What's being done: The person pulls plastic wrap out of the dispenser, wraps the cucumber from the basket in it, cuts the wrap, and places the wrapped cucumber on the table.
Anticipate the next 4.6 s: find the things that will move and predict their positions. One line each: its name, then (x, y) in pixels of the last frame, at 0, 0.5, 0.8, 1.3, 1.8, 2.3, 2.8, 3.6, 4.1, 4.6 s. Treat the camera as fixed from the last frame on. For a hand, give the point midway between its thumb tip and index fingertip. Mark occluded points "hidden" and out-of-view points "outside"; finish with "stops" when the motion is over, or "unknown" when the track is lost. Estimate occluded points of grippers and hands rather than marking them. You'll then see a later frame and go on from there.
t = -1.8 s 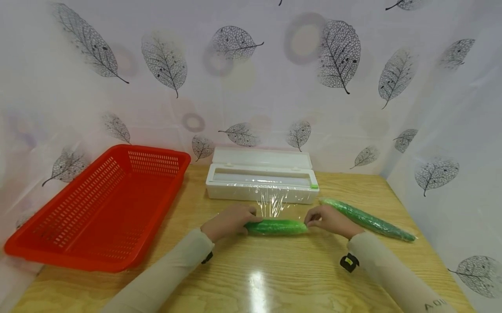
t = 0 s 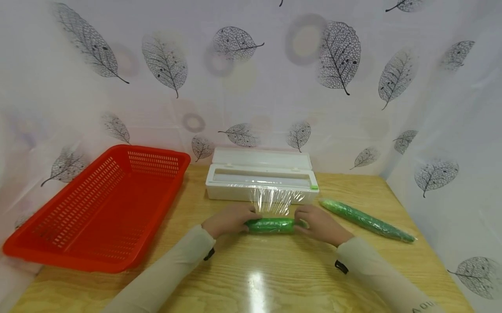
left hand: (255, 227) (252, 220) (255, 216) (265, 223) (265, 221) (264, 220) (246, 204) (252, 218) (252, 220) (255, 216)
right hand: (295, 228) (289, 223) (289, 222) (289, 223) (282, 220) (272, 227) (271, 226) (270, 224) stops

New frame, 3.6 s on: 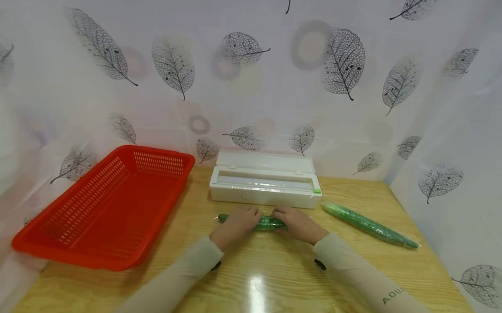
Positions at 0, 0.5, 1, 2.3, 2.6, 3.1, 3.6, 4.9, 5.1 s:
left hand: (255, 220) (255, 222) (258, 218) (263, 215) (262, 215) (262, 211) (258, 212) stops
right hand: (273, 226) (273, 224) (274, 224) (281, 221) (280, 220) (280, 220) (281, 218) stops

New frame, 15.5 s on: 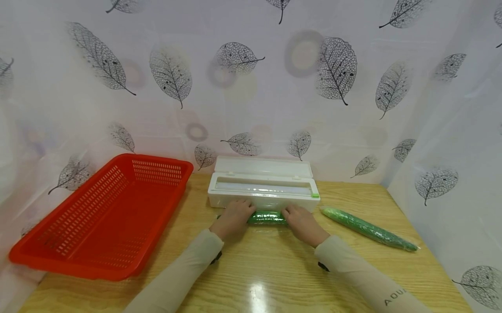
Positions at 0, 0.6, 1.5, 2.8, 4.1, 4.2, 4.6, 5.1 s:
left hand: (251, 217) (250, 217) (249, 217) (251, 224) (312, 195) stops
right hand: (286, 218) (285, 218) (284, 217) (288, 222) (307, 197) stops

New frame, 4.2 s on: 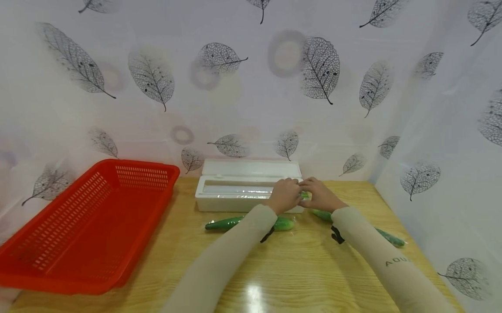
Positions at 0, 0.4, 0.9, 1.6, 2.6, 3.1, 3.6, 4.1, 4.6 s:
small green slide cutter: (304, 195) (302, 195) (300, 194) (285, 194) (275, 194) (265, 195) (255, 195) stops
left hand: (300, 195) (298, 194) (297, 193) (284, 195) (276, 193) (259, 192) (256, 192) (253, 193) (251, 194)

